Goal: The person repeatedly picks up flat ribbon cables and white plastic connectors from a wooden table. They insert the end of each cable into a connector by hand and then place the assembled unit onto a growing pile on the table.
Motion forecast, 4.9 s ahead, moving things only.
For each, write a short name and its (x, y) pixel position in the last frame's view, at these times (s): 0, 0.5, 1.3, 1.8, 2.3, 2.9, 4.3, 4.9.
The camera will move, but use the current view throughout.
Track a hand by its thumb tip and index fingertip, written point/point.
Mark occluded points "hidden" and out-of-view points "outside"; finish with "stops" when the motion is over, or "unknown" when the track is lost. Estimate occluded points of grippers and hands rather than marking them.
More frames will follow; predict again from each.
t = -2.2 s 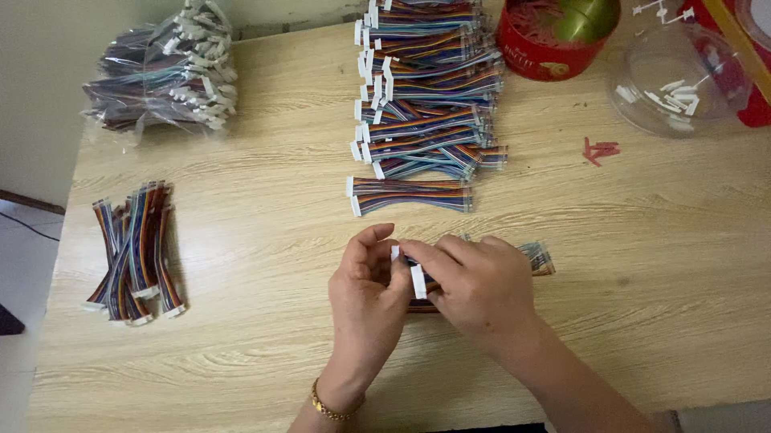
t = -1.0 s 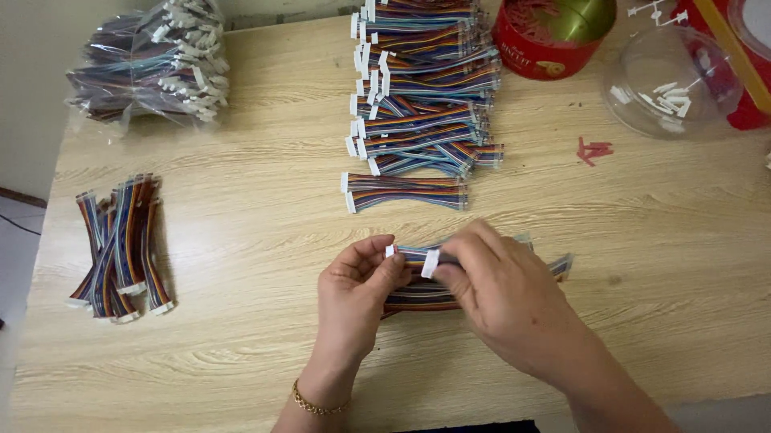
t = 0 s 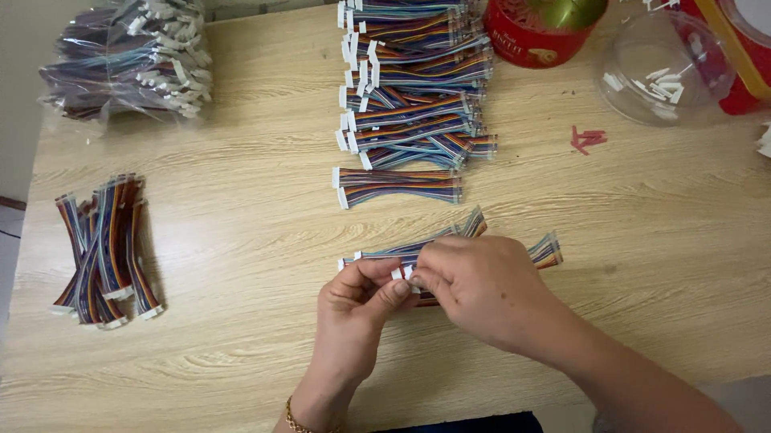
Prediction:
rainbow ribbon cable with white connector: (443, 253) (446, 255) (443, 259) (447, 260) (442, 258) (437, 250) (428, 257) (432, 257)
rainbow ribbon cable with white connector: (487, 266) (487, 267) (483, 267) (480, 269) (476, 265) (471, 269) (458, 278) (456, 268)
left hand: (402, 284)/(399, 267) (398, 279)/(398, 258) (404, 288)/(407, 275) (407, 287)/(407, 272) (375, 262)/(385, 250) (386, 271)/(391, 256) (379, 279)/(384, 266) (365, 263)/(378, 251)
right hand: (418, 279)/(432, 279) (420, 276)/(436, 274) (415, 286)/(433, 285) (414, 284)/(428, 282) (413, 271)/(432, 271) (408, 274)/(422, 275) (399, 293)/(421, 286) (408, 276)/(414, 262)

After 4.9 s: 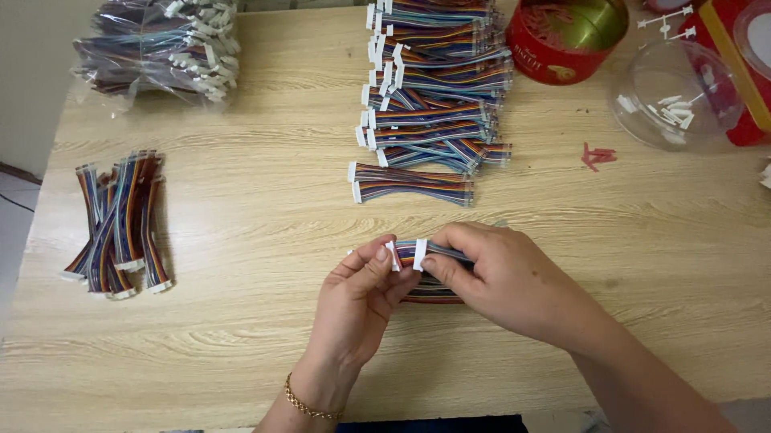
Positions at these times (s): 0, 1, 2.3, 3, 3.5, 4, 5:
rainbow ribbon cable with white connector: (446, 251) (434, 249) (436, 252) (446, 264) (448, 266) (427, 258) (421, 256)
rainbow ribbon cable with white connector: (472, 261) (471, 266) (470, 262) (470, 273) (469, 274) (490, 260) (462, 259)
left hand: (380, 251)/(392, 241) (393, 268)/(397, 255) (387, 257)/(393, 244) (393, 264)/(401, 252) (396, 267)/(403, 254) (374, 259)/(384, 247) (386, 255)/(390, 234)
right hand: (426, 264)/(430, 253) (414, 275)/(427, 273) (417, 271)/(430, 263) (413, 279)/(424, 280) (411, 281)/(421, 287) (442, 253)/(444, 265) (419, 256)/(428, 257)

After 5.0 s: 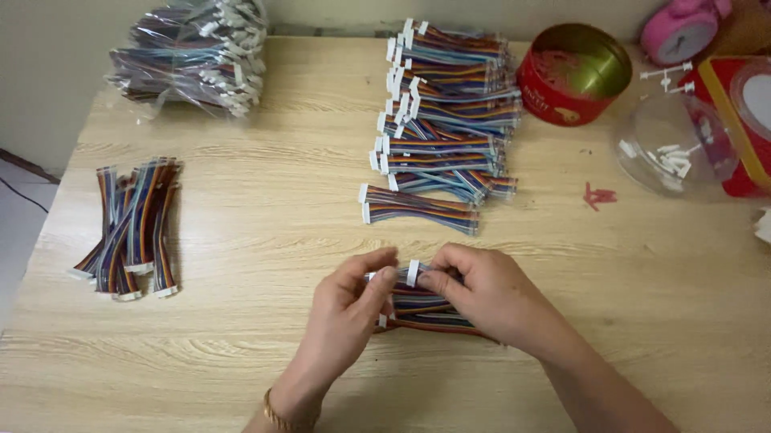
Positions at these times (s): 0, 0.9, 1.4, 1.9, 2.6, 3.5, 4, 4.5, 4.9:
rainbow ribbon cable with white connector: (428, 279) (416, 268) (435, 264) (435, 264) (435, 264) hidden hidden hidden hidden
rainbow ribbon cable with white connector: (464, 284) (425, 303) stops
rainbow ribbon cable with white connector: (420, 201) (420, 201) (420, 201) (404, 201) (403, 241) (438, 243) (440, 263) (452, 274) (458, 283)
small red plastic strip: hidden hidden hidden hidden (579, 194) (380, 266) hidden hidden hidden
left hand: (392, 275)/(396, 255) (366, 262)/(373, 258) (359, 209)/(351, 201) (360, 190)/(349, 185) (345, 245)/(348, 233) (373, 257)/(379, 244) (390, 269)/(382, 241) (389, 269)/(385, 247) (389, 271)/(392, 259)

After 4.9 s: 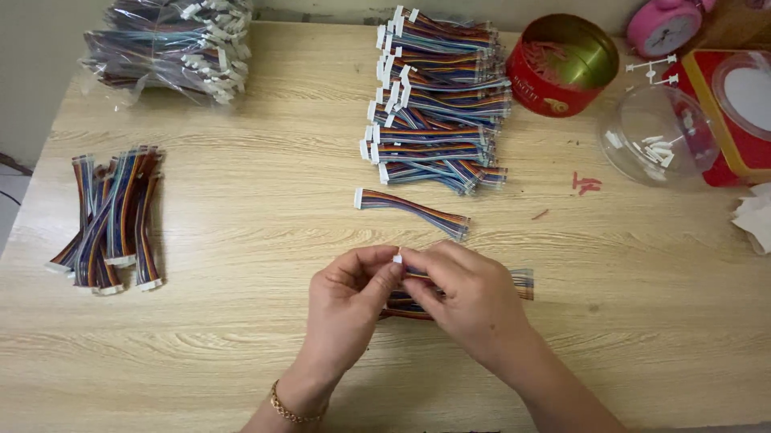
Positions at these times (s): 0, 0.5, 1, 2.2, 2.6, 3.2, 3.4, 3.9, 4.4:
left hand: (395, 266)/(397, 254) (387, 266)/(396, 251) (397, 263)/(402, 251) (387, 262)/(393, 249) (394, 265)/(385, 232) (398, 266)/(385, 234) (395, 266)/(384, 235) (398, 266)/(386, 253) (397, 267)/(383, 246)

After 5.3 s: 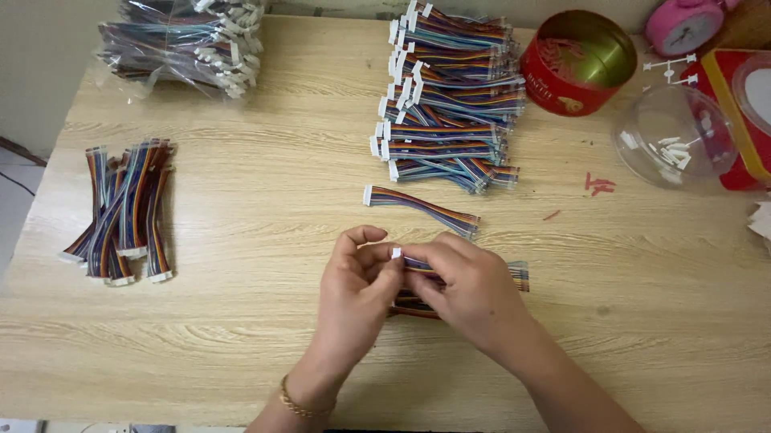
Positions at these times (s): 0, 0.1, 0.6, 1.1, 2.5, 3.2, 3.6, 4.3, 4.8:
rainbow ribbon cable with white connector: (461, 269) (461, 268) (387, 261) (386, 245) (451, 274) (452, 278) (455, 278) (449, 269) (449, 269)
rainbow ribbon cable with white connector: (424, 206) (424, 206) (417, 209) (436, 187) (480, 280) (481, 281) stops
left hand: (398, 258)/(388, 236) (397, 264)/(391, 239) (313, 266)/(314, 253) (310, 255)/(313, 242) (407, 294)/(409, 280) (399, 285)/(408, 281) (404, 286)/(412, 283) (389, 264)/(401, 264) (397, 275)/(407, 273)
right hand: (410, 280)/(406, 251) (408, 281)/(405, 251) (378, 219)/(379, 197) (403, 179)/(407, 179) (421, 292)/(440, 294) (418, 293)/(438, 299) (422, 293)/(439, 296) (420, 282)/(441, 289) (420, 291)/(440, 293)

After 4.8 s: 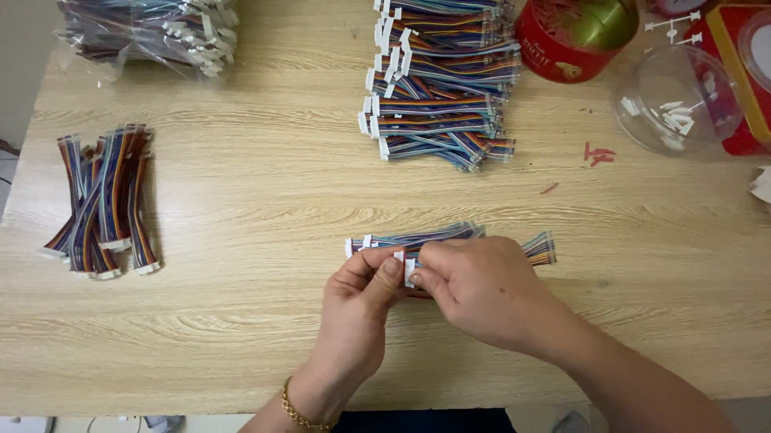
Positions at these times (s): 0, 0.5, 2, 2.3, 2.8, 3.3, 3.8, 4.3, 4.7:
rainbow ribbon cable with white connector: (446, 251) (428, 249) (440, 279) (440, 279) (440, 279) (440, 279) hidden hidden hidden
rainbow ribbon cable with white connector: (484, 262) (521, 253) (590, 203) (577, 237) (548, 284) (530, 301) (485, 271) (493, 269) (499, 265)
rainbow ribbon cable with white connector: hidden hidden (412, 136) (428, 153) (432, 175) (433, 199) (456, 228) (477, 236) (473, 240)
small red plastic strip: hidden hidden (584, 155) (538, 199) hidden hidden hidden (418, 235) (425, 244)
left hand: (392, 260)/(402, 257) (367, 247)/(379, 245) (369, 155)/(362, 149) (375, 162)/(378, 155) (385, 176)/(386, 162) (380, 187)/(383, 181) (420, 243)/(411, 212) (415, 240)/(404, 212) (406, 237)/(407, 220)
right hand: (415, 276)/(437, 277) (452, 260)/(472, 263) (568, 189)/(566, 171) (543, 209)/(541, 205) (548, 237)/(536, 230) (536, 248)/(516, 243) (442, 269)/(433, 200) (425, 274)/(423, 227) (425, 269)/(428, 228)

